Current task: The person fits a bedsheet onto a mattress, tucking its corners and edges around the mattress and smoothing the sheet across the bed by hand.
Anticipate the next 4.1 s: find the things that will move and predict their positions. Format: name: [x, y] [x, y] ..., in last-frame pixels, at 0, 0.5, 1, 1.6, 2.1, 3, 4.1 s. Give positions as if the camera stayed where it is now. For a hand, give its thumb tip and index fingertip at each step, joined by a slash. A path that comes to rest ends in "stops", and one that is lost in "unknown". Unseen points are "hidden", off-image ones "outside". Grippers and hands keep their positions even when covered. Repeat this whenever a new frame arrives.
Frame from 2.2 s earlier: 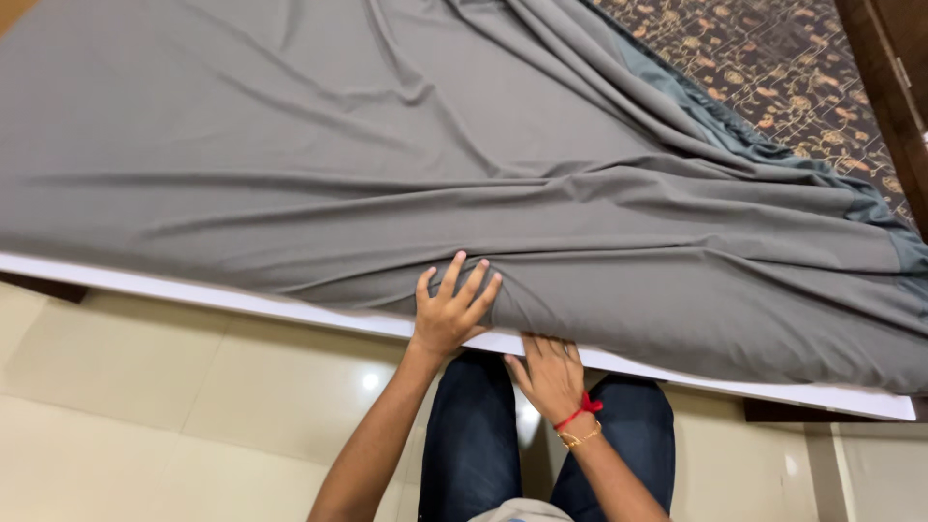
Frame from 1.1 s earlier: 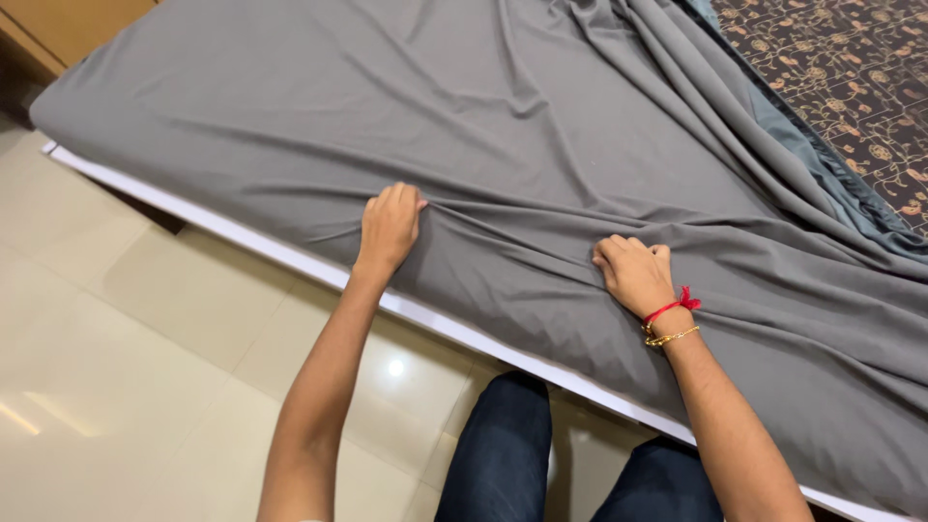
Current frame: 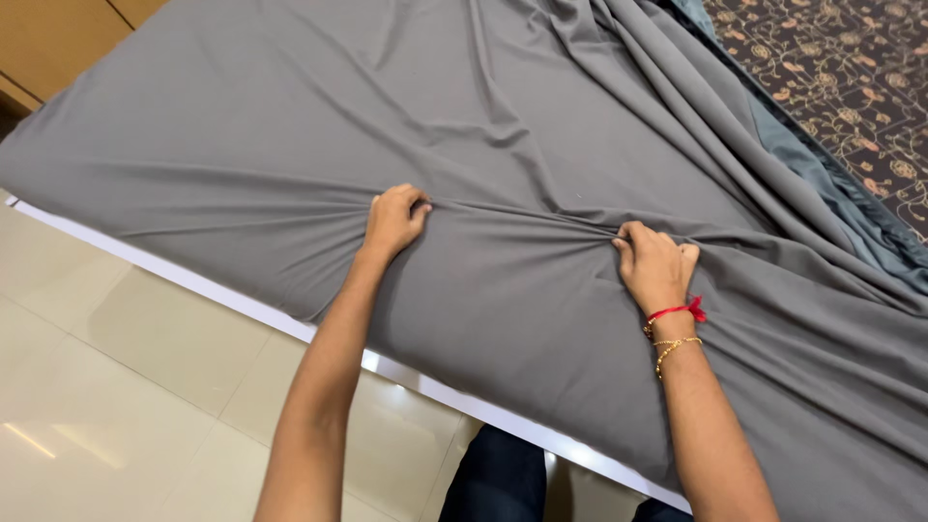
grey fitted bedsheet: [471, 203] [478, 193] [482, 192] [487, 206] [524, 209] [542, 224] [572, 255]
left hand: [429, 207]/[426, 202] [429, 171]/[428, 171] [475, 225]/[455, 172] [508, 276]/[491, 215] [505, 269]/[487, 211] [514, 263]/[511, 223] [712, 492]/[763, 478]
right hand: [617, 240]/[625, 240] [621, 244]/[631, 240] [630, 231]/[639, 228] [604, 279]/[629, 237] [744, 325]/[763, 288] outside/[692, 508] outside

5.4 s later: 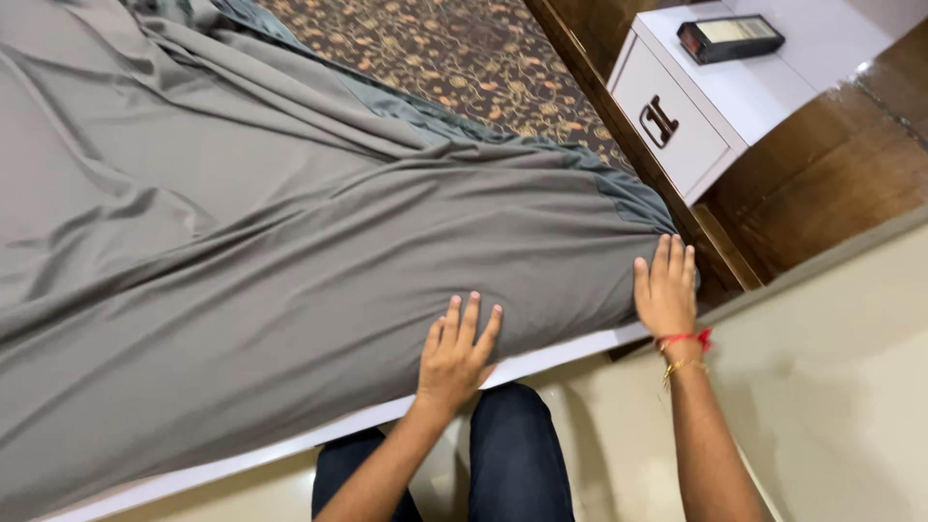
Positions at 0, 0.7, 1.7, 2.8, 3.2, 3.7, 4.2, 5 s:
grey fitted bedsheet: [261, 254] [240, 237] [241, 236] [110, 305] [98, 277] [105, 266] [78, 228] [54, 203]
left hand: [495, 353]/[498, 304] [490, 294]/[483, 245] [488, 285]/[475, 233] [101, 370]/[95, 374] [97, 372]/[73, 369] [116, 361]/[68, 329] [97, 344]/[54, 306] [142, 387]/[110, 343]
right hand: [637, 264]/[662, 238] [634, 197]/[640, 192] [519, 248]/[527, 201] [385, 249]/[391, 220] [216, 258]/[229, 244] [206, 233]/[226, 227] [178, 199]/[206, 196] [164, 172]/[184, 173]

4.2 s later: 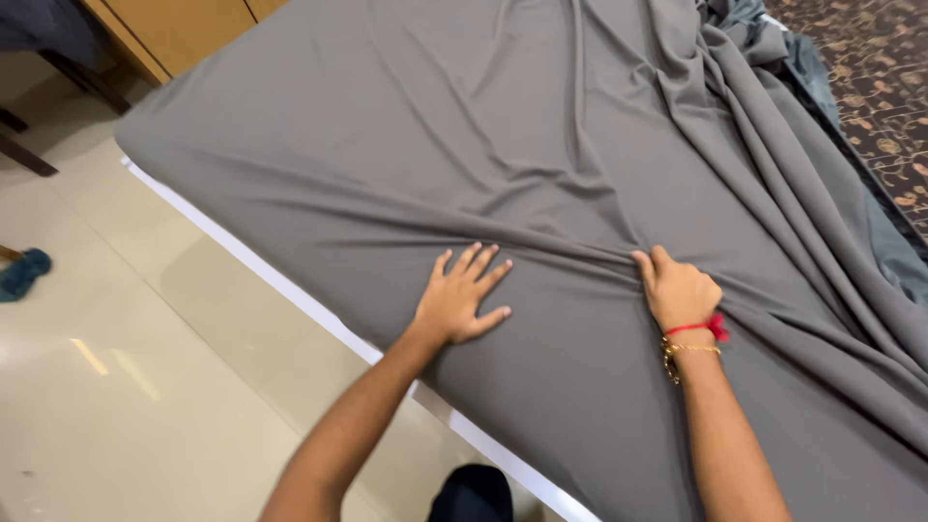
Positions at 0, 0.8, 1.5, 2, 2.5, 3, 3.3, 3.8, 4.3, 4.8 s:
grey fitted bedsheet: [566, 218] [540, 164] [490, 181] [461, 170] [458, 166] [454, 162] [429, 156] [402, 187] [374, 181] [353, 174]
left hand: [508, 312]/[507, 260] [486, 345]/[493, 294] [407, 239]/[394, 199] [392, 237]/[390, 197] [381, 242]/[385, 204] [375, 253]/[380, 216] [308, 173]/[300, 161] [254, 148]/[253, 148] [222, 159]/[214, 139] [224, 144]/[223, 140]
right hand: [642, 247]/[656, 255] [619, 189]/[628, 198] [609, 190]/[618, 196] [437, 182]/[454, 174] [470, 151]/[479, 158] [473, 168]/[478, 166] [443, 156]/[469, 163] [460, 165]/[461, 169] [462, 164]/[468, 168] [320, 165]/[336, 138]

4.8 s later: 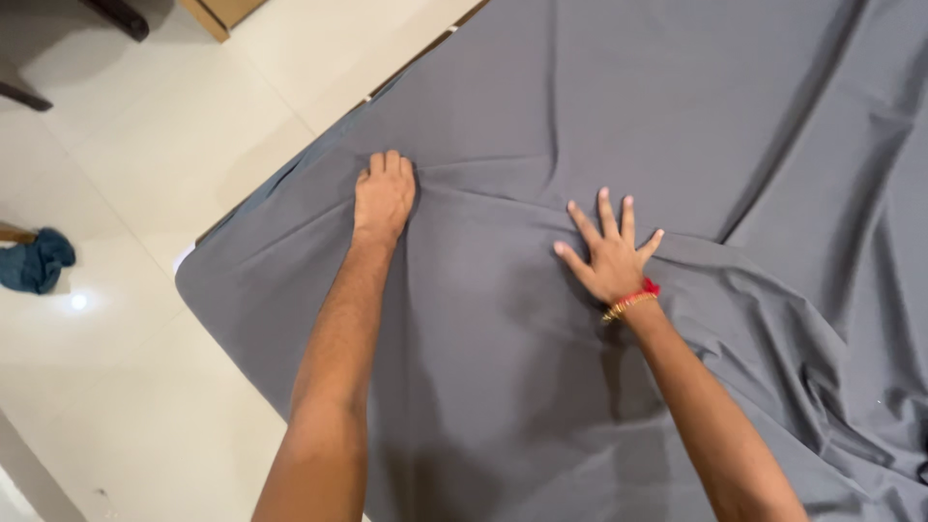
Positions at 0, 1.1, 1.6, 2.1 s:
grey fitted bedsheet: [609, 268] [566, 241] [586, 252] [589, 242]
left hand: [401, 179]/[399, 172] [352, 185]/[324, 165] [390, 167]/[355, 139] [358, 162]/[344, 164]
right hand: [560, 247]/[579, 202] [551, 181]/[580, 142] [601, 167]/[592, 158] [583, 146]/[582, 139]

